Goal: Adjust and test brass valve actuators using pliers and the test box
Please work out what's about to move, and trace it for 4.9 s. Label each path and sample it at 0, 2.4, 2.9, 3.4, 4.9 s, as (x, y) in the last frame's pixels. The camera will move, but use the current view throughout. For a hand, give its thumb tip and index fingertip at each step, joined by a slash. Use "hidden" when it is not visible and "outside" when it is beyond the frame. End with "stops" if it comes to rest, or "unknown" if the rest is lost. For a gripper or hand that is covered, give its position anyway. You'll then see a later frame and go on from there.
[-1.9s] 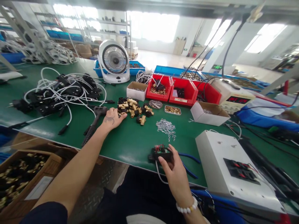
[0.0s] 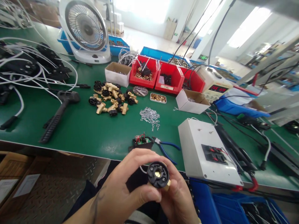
brass three-way valve with black collar: (159, 177) (142, 165) (140, 183) (138, 172) (164, 177)
blue-handled cutting pliers: (165, 147) hidden hidden (159, 178) (159, 146)
left hand: (160, 188)/(162, 161) (153, 179)/(148, 149) (159, 185)/(151, 168) (158, 182)/(148, 163) (148, 150)/(148, 137)

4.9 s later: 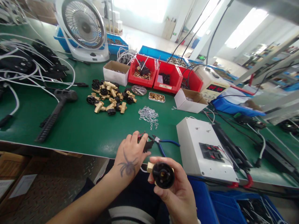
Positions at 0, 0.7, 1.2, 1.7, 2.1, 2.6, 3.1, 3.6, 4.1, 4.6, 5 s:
brass three-way valve with black collar: (162, 174) (147, 175) (151, 165) (162, 182) (159, 179) (138, 157) (138, 156) (135, 154) (137, 155) (136, 158) (140, 168)
black actuator with circuit board and cable: (145, 142) (143, 143) (145, 147) (156, 151) (151, 151) (133, 141) (132, 141) (129, 140) (132, 140) (129, 141) (132, 146)
small silver cotter pin: hidden hidden hidden hidden hidden hidden (156, 122) (155, 127) (150, 129) (142, 132) (135, 151)
left hand: (146, 149)/(146, 136) (135, 141)/(142, 124) (154, 169)/(146, 128) (155, 181)/(149, 143) (153, 180)/(148, 146) (137, 159)/(131, 137) (137, 159)/(131, 137) (135, 156)/(129, 135) (136, 157)/(130, 135) (135, 161)/(130, 135) (138, 170)/(133, 138)
right hand: (155, 186)/(160, 162) (154, 176)/(147, 158) (155, 168)/(150, 155) (193, 161)/(171, 140) (178, 143)/(160, 140) (156, 124)/(157, 123) (159, 127)/(156, 124) (159, 124)/(158, 123) (152, 126)/(148, 125) (146, 127)/(144, 127) (142, 149)/(138, 150)

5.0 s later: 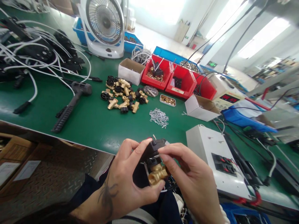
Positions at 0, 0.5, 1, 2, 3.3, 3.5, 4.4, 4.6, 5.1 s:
brass three-way valve with black collar: (157, 174) (155, 170) (151, 159) (151, 159) (150, 160) (150, 160) (152, 161) stops
black actuator with circuit board and cable: (152, 150) (152, 151) (148, 143) (149, 144) (149, 144) (150, 143) (151, 145) stops
blue-handled cutting pliers: (172, 152) (171, 152) (170, 153) (265, 150) (185, 153) (221, 162) (182, 154) (168, 156) (194, 155)
small silver cotter pin: (155, 156) (153, 157) (150, 148) (150, 149) (150, 150) (150, 150) hidden hidden hidden
left hand: (153, 174)/(151, 141) (153, 172)/(152, 142) (150, 162)/(148, 136) (148, 163)/(150, 136) (148, 163)/(151, 137) (148, 163)/(152, 137) (150, 164)/(153, 137) stops
right hand: (162, 154)/(158, 155) (162, 155)/(157, 152) (164, 162)/(174, 146) (209, 148)/(213, 138) (185, 152)/(180, 149) (194, 150)/(192, 145) (187, 151)/(182, 149) (184, 154)/(177, 152) (190, 151)/(184, 147)

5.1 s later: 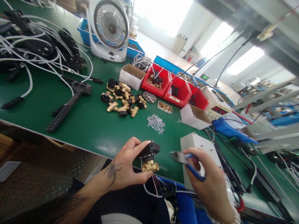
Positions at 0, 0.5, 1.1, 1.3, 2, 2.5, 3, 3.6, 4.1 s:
brass three-way valve with black collar: (150, 166) (150, 165) (151, 165) (151, 165) (151, 165) (152, 167) (167, 183) (173, 195) (161, 192)
black actuator with circuit board and cable: (149, 150) (150, 149) (150, 150) (150, 148) (150, 148) (149, 149) (166, 159) (173, 166) (163, 163)
blue-handled cutting pliers: (188, 162) (206, 170) (192, 165) (163, 161) (163, 161) (178, 154) hidden hidden hidden
left hand: (148, 169)/(152, 143) (148, 169)/(152, 143) (149, 169)/(153, 143) (149, 169)/(152, 143) (149, 169)/(153, 143) (150, 169)/(151, 143) (171, 189)/(162, 171) (162, 172)/(168, 176) (156, 157)/(159, 151)
right hand: (185, 157)/(180, 154) (189, 158)/(186, 154) (187, 159)/(181, 153) (181, 162)/(171, 159) (179, 161)/(169, 158) (167, 156)/(172, 152) (174, 171)/(170, 146) (180, 177)/(177, 157) (170, 179)/(168, 152)

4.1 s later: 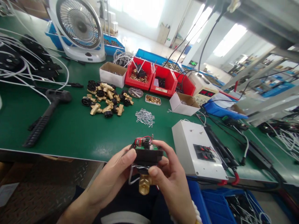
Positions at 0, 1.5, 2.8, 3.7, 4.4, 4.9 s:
brass three-way valve with black collar: (145, 182) (150, 199) (154, 185) (153, 187) (140, 182) (140, 183)
black actuator with circuit board and cable: (146, 154) (152, 166) (151, 154) stops
left hand: (137, 150)/(144, 143) (159, 179)/(146, 151) (142, 151)/(151, 146) (141, 152)/(150, 146) (135, 151)/(151, 153) (135, 150)/(151, 153)
right hand: (150, 167)/(151, 142) (189, 126)/(189, 127) (189, 126)/(189, 128) (190, 124)/(191, 130) (198, 118)/(193, 130) (190, 123)/(190, 128)

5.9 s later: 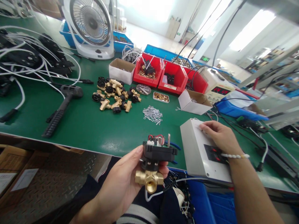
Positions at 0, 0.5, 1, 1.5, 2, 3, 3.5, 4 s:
brass three-way valve with black collar: (149, 178) (149, 178) (150, 178) (149, 177) (130, 186) (148, 180) (152, 183) (157, 186)
black actuator with circuit board and cable: (159, 152) (158, 151) (159, 150) (158, 150) (137, 153) (153, 154) (151, 153) (149, 151)
left hand: (145, 147)/(159, 151) (143, 147)/(158, 149) (143, 145)/(159, 149) (143, 145)/(158, 150) (143, 157)/(160, 156) (143, 146)/(161, 150) unknown

